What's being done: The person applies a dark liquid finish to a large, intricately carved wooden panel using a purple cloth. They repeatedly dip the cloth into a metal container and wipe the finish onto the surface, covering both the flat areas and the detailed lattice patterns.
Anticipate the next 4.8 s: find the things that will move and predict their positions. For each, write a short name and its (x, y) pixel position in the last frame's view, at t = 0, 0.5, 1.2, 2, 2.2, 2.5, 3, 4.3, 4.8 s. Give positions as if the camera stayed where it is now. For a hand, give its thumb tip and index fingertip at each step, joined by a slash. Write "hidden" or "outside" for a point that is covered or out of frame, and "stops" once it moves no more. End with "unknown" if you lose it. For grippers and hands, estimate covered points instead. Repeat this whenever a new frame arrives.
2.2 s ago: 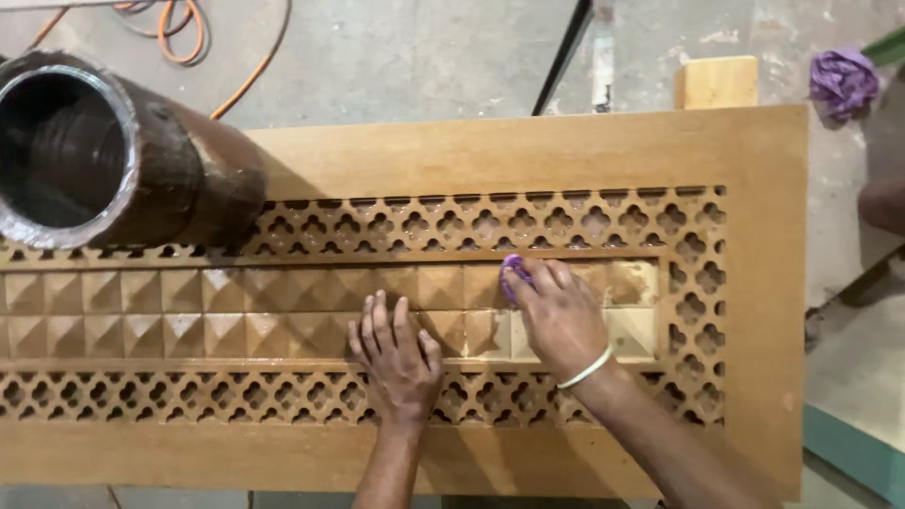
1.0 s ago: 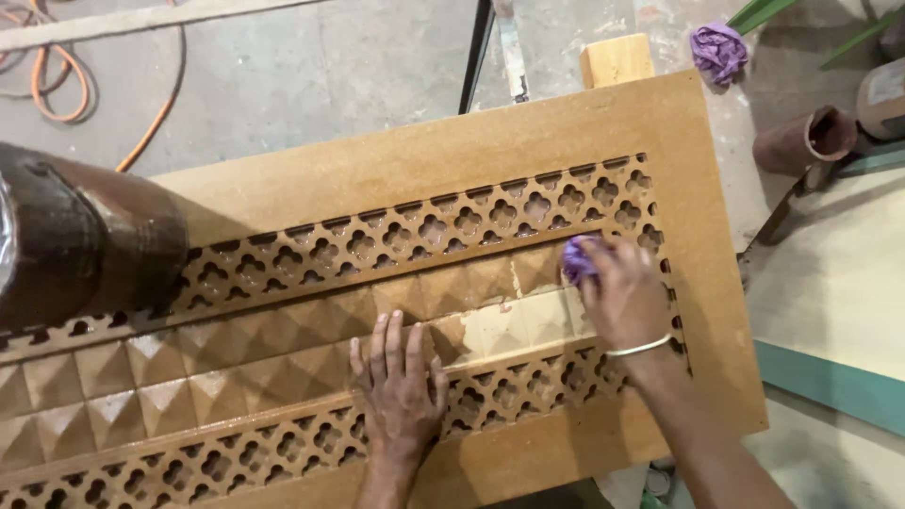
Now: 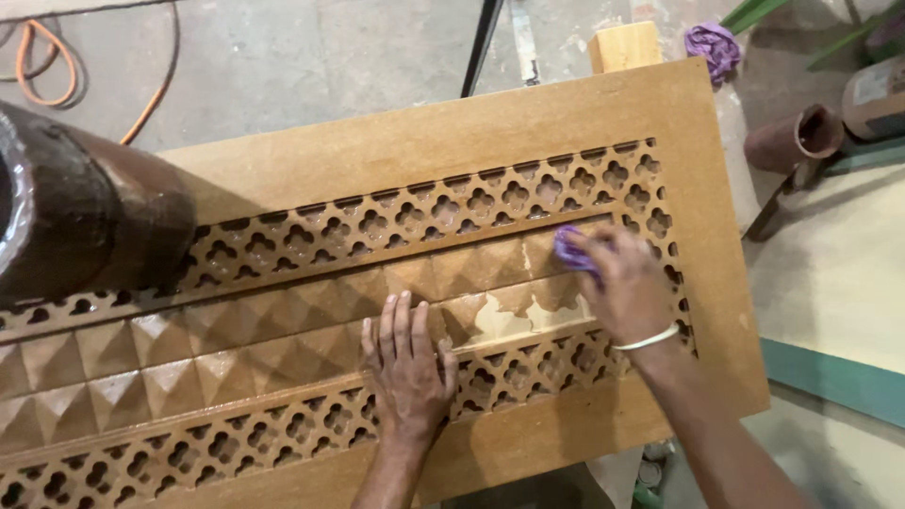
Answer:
purple cloth: (573, 249) (531, 286) (476, 346) (483, 319) (455, 349) (515, 337) (550, 322) (616, 288) (622, 305)
left hand: (442, 345)/(419, 304) (393, 343)/(380, 312) (389, 354)/(373, 312) (387, 351)/(377, 311) (395, 358)/(390, 315) (400, 356)/(394, 315) (423, 347)/(421, 310) (506, 311)/(505, 278) (506, 314)/(505, 274)
right hand: (574, 271)/(573, 243) (521, 294)/(510, 278) (479, 354)/(474, 326) (488, 332)/(491, 315) (482, 354)/(462, 335) (527, 348)/(519, 323) (560, 340)/(539, 319) (626, 307)/(623, 284) (631, 317)/(632, 296)

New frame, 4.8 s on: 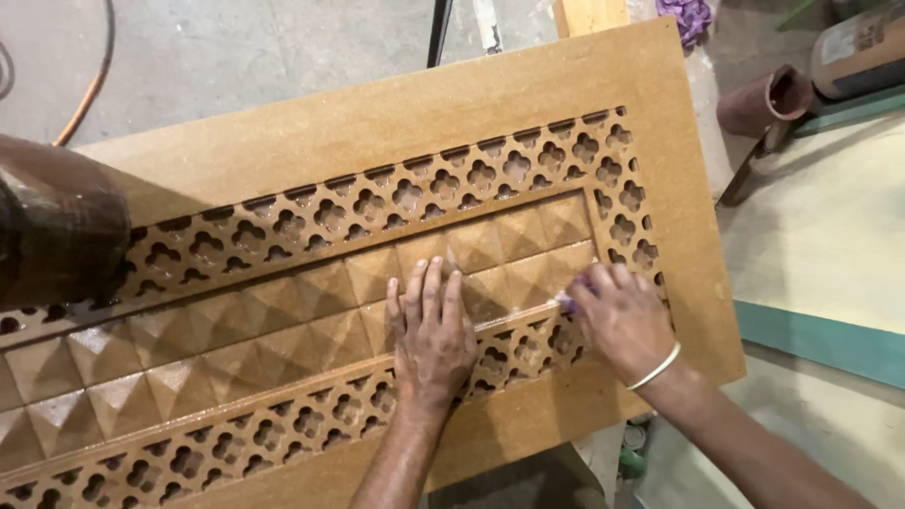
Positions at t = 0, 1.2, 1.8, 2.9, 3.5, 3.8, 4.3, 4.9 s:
purple cloth: (573, 297) (530, 316) (557, 324) (82, 401) outside outside outside outside
left hand: (457, 315)/(451, 275) (293, 400)/(268, 371) (259, 433)/(221, 408) (37, 477)/(44, 450) outside outside/(0, 386) (29, 379)/(29, 358) (24, 363)/(26, 343)
right hand: (582, 309)/(582, 287) (542, 341)/(520, 317) (575, 352)/(552, 323) (48, 399)/(85, 352) outside outside outside/(1, 178) outside

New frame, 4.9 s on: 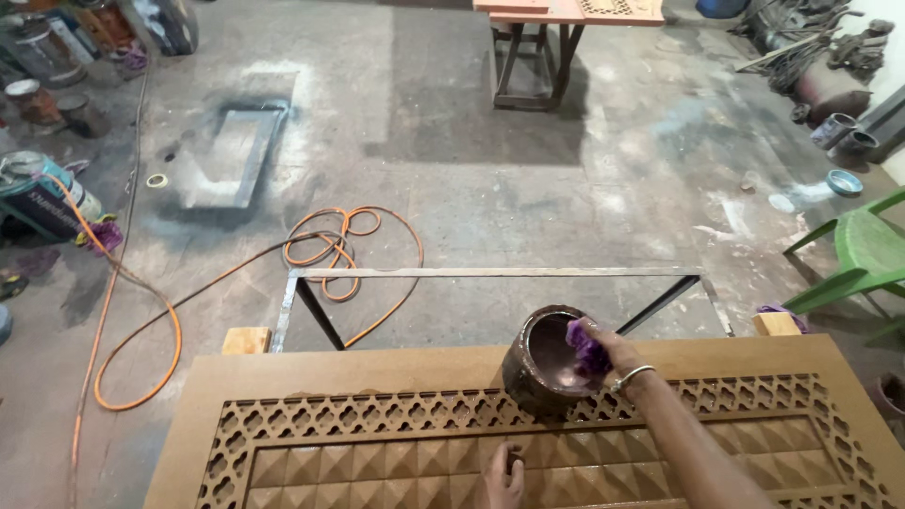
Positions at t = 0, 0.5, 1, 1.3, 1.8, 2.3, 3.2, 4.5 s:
purple cloth: (587, 349) (564, 332) (541, 344) (546, 334) (561, 344) (570, 350) (711, 446) (775, 443)
left hand: (519, 456)/(517, 443) (514, 466)/(509, 457) (503, 477)/(502, 475) (504, 475)/(501, 469) (510, 475)/(506, 465) (517, 478)/(506, 466) (714, 459)/(699, 453) (777, 432)/(773, 430)
right hand: (583, 327)/(579, 331) (556, 340)/(552, 327) (537, 350)/(544, 348) (544, 342)/(549, 335) (557, 345)/(560, 335) (570, 335)/(569, 327) (716, 467)/(711, 434) (785, 416)/(766, 404)

